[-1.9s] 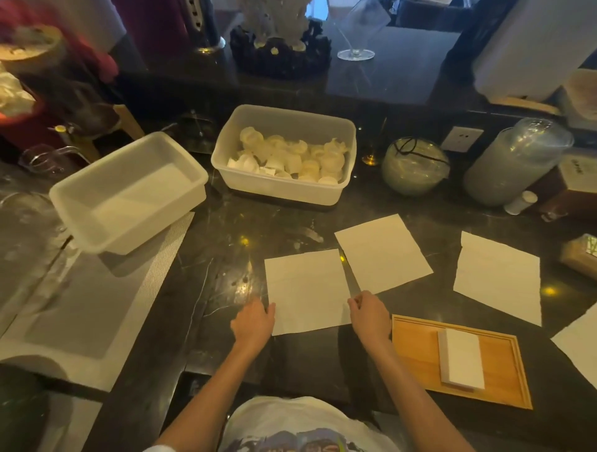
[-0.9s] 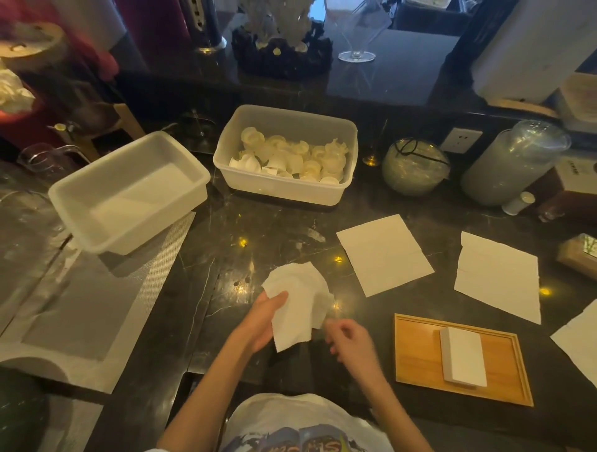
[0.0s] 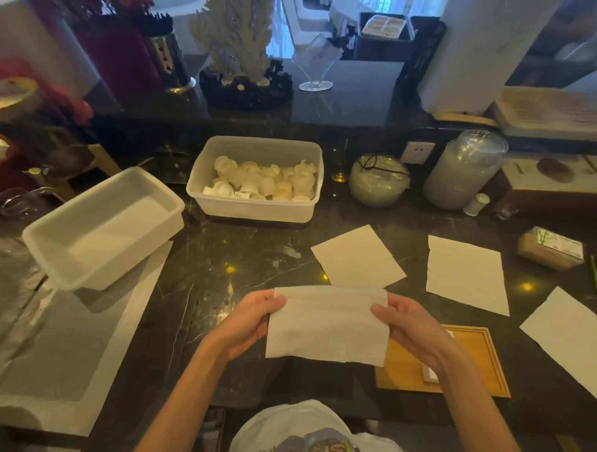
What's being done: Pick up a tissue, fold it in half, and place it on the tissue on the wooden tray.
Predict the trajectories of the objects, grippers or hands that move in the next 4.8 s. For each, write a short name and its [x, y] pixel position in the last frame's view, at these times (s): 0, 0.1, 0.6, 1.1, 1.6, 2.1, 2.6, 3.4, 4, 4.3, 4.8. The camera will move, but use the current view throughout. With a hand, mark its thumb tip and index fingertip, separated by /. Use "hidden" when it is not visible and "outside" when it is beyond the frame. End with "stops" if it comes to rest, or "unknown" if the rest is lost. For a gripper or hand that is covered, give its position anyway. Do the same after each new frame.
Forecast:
white paper tissue: [328, 323] [343, 326] [448, 297] [512, 331] [549, 350] [517, 326] [509, 323] [504, 323] [487, 310] [493, 315] [521, 321]
left hand: [285, 298]/[298, 294] [298, 296]/[311, 292] [387, 284]/[411, 284] [445, 294]/[463, 297] [502, 323]/[505, 300] [496, 296]/[503, 292] [494, 297]/[501, 292] [480, 291]/[496, 291] [464, 286]/[466, 280] [476, 294]/[485, 288] [492, 291]/[498, 275]
right hand: [370, 306]/[362, 297] [386, 304]/[375, 297] [498, 290]/[491, 283] [565, 312]/[560, 317] [535, 321]/[521, 300] [548, 299]/[524, 299] [521, 303]/[523, 298] [528, 304]/[515, 306] [513, 330]/[507, 318] [522, 311]/[504, 299] [528, 293]/[530, 294]

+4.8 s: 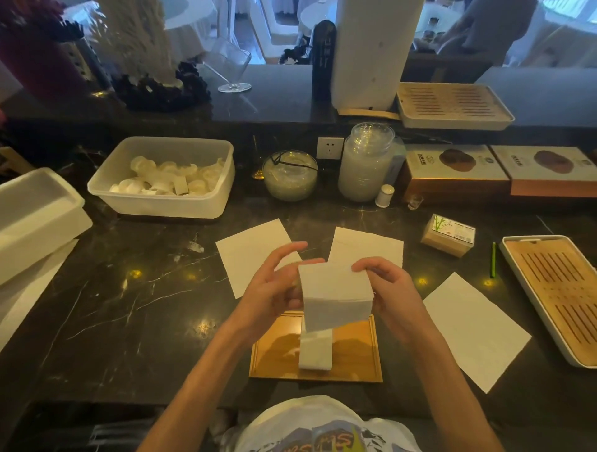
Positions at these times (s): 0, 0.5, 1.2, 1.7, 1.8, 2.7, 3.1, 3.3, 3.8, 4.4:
white paper tissue: [336, 294] [336, 287] [331, 286] [331, 282] [333, 284] [330, 290] [333, 303] [323, 308] [317, 344] [317, 340]
left hand: [300, 264]/[309, 248] [317, 273]/[316, 260] [309, 269]/[303, 252] [307, 270]/[308, 258] [306, 269]/[312, 262] [308, 279]/[310, 273] [312, 305]/[321, 304] [307, 311]/[312, 307] [304, 345]/[300, 342] [304, 340]/[294, 326]
right hand: [356, 268]/[348, 267] [367, 259]/[358, 262] [347, 272]/[347, 262] [350, 270]/[349, 258] [351, 271]/[347, 262] [345, 276]/[353, 258] [344, 272]/[348, 253] [331, 303]/[337, 284] [332, 338]/[336, 322] [335, 335]/[337, 330]

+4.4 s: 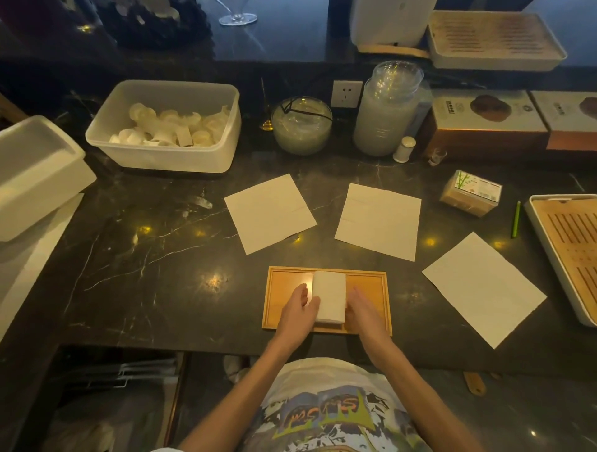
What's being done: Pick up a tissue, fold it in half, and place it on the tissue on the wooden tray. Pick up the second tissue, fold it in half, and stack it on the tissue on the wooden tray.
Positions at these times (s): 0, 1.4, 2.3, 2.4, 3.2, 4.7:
white paper tissue: [271, 212] [253, 195] [294, 210] [305, 208] [353, 215] [393, 190]
left hand: [316, 296]/[305, 282] [239, 217]/[232, 227] [302, 225]/[304, 228] [309, 232]/[309, 224] [305, 218]/[311, 215] [340, 231]/[347, 198]
right hand: [348, 291]/[348, 287] [301, 197]/[304, 205] [313, 243]/[311, 255] [340, 237]/[331, 258] [379, 225]/[374, 222] [345, 215]/[335, 197]

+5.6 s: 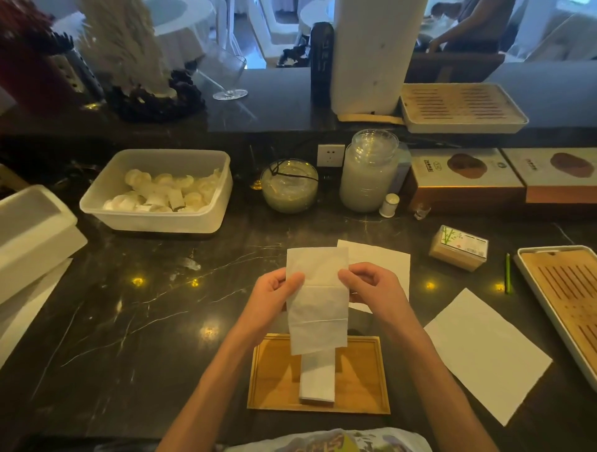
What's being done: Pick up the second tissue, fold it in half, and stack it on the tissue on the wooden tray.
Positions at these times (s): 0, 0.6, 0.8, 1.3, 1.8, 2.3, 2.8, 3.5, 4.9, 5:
white paper tissue: [318, 299] [316, 287] [317, 284] [323, 278] [332, 284] [336, 285] [333, 287] [339, 288] [335, 280] [332, 280]
left hand: [301, 271]/[314, 271] [301, 269]/[311, 271] [299, 269]/[311, 270] [298, 269]/[307, 259] [309, 270]/[312, 246] [304, 251]/[312, 241] [292, 257]/[309, 265] [316, 266]/[320, 252] [314, 278]/[315, 259] [311, 277]/[313, 259]
right hand: [341, 269]/[339, 270] [340, 259]/[339, 260] [344, 252]/[339, 258] [342, 261]/[339, 266] [347, 254]/[347, 245] [359, 246]/[353, 237] [361, 246]/[355, 245] [368, 251]/[357, 254] [357, 271]/[348, 264] [355, 272]/[346, 267]

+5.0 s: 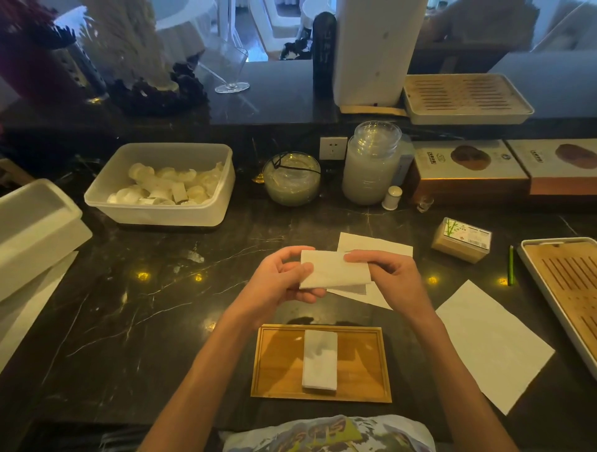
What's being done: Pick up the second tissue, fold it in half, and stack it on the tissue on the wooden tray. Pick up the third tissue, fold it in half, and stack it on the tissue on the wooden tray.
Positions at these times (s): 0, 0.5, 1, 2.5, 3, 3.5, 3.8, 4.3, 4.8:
white paper tissue: [335, 270] [332, 274] [325, 284] [322, 356] [321, 357] stops
white paper tissue: [377, 250] [377, 250] [377, 250] [377, 250] [377, 250] [372, 240] [367, 232] [336, 262] [313, 272]
left hand: [314, 266]/[316, 249] [311, 269]/[312, 264] [313, 285]/[314, 283] [322, 371]/[314, 331] [309, 329]/[299, 311] [339, 277]/[325, 269] [335, 261]/[337, 265] [330, 274]/[334, 262] [287, 267]/[299, 263]
right hand: [358, 263]/[348, 257] [350, 263]/[359, 233] [338, 273]/[342, 257] [337, 330]/[318, 336] [342, 328]/[340, 326] [403, 278]/[414, 282] [393, 276]/[394, 281] [383, 292]/[382, 301] [353, 287]/[345, 285]

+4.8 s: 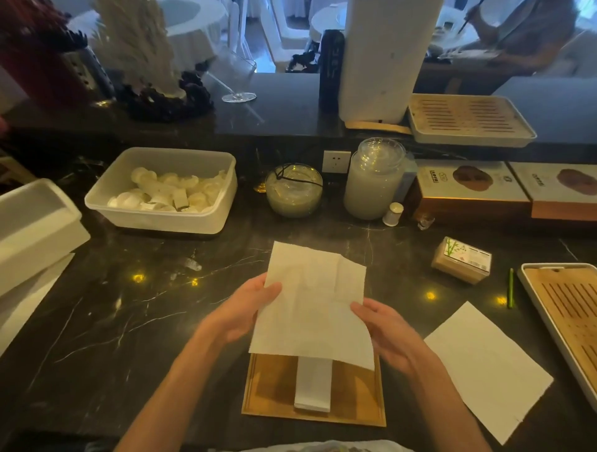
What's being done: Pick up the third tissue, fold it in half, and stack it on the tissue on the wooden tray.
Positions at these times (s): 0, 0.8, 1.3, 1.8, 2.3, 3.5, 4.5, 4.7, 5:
white paper tissue: [312, 304] [337, 309] [347, 309] [327, 299] [319, 304] [341, 313] [336, 302] [338, 305] [339, 310]
left hand: [285, 283]/[297, 279] [283, 288]/[301, 296] [282, 292]/[296, 299] [327, 281]/[330, 273] [307, 285]/[317, 290] [305, 274]/[315, 260] [316, 296]/[316, 273] [311, 292]/[320, 279] [305, 282]/[316, 276]
right hand: [350, 306]/[342, 303] [390, 289]/[382, 298] [380, 278]/[370, 276] [395, 238]/[347, 238] [351, 278]/[346, 275] [366, 274]/[359, 267] [351, 295]/[351, 286] [354, 296]/[353, 284] [357, 296]/[350, 293]

